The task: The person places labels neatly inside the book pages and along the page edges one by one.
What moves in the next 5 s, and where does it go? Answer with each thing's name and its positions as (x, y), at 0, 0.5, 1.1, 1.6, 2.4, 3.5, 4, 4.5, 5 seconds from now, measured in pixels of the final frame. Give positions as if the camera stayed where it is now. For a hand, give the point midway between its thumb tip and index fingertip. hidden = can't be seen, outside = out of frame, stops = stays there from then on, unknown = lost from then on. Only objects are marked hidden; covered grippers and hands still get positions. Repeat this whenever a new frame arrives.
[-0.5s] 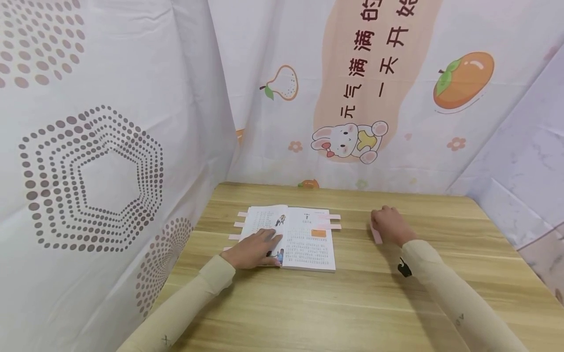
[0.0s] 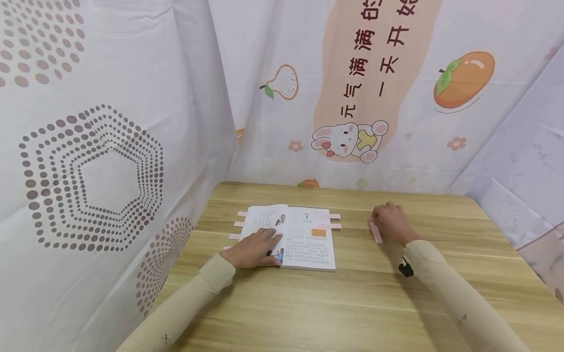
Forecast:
pink sticky label: (375, 229) (372, 226) (362, 225) (350, 228) (333, 232) (325, 237) stops
right hand: (374, 221) (364, 224) (355, 226) (344, 229) (331, 235) (325, 240) (322, 243) (323, 247) (323, 249)

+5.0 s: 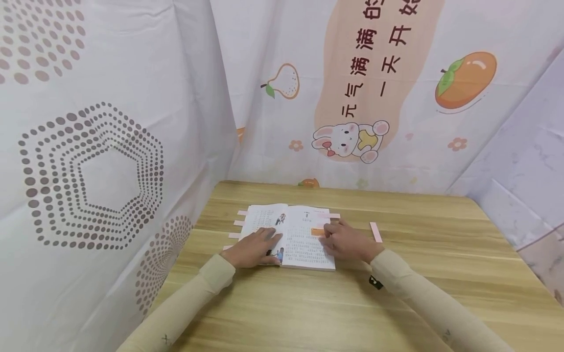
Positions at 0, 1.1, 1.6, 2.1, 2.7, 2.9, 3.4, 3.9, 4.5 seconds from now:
right hand: (323, 248) (358, 241) (372, 248) (375, 249) (378, 244) (378, 244) (378, 241) (374, 233) (377, 231)

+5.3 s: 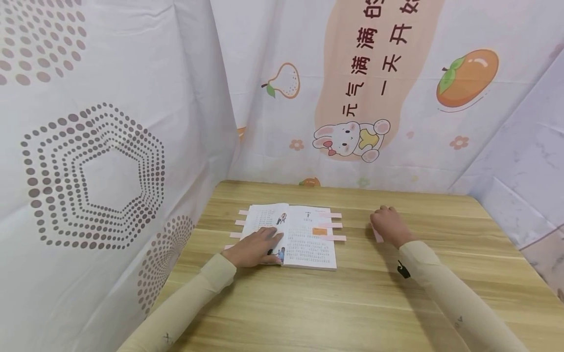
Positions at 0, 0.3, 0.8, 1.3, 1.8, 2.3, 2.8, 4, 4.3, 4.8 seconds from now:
pink sticky label: hidden (377, 233) (377, 235) (376, 230) (376, 227) (376, 226) (374, 227) (347, 235) (339, 239) (332, 244)
right hand: (378, 228) (377, 224) (378, 226) (375, 222) (376, 220) (378, 218) (368, 225) (342, 238) (336, 244) (330, 249)

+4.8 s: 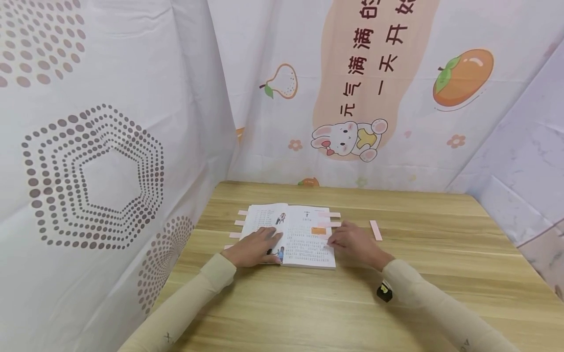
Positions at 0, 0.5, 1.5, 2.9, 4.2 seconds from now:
paperback book with green cover: (286, 235) (286, 235) (286, 235) (286, 232) (312, 229)
left hand: (278, 250) (279, 250) (278, 249) (272, 258) (313, 247)
right hand: (328, 248) (325, 252) (325, 258) (332, 254) (353, 245)

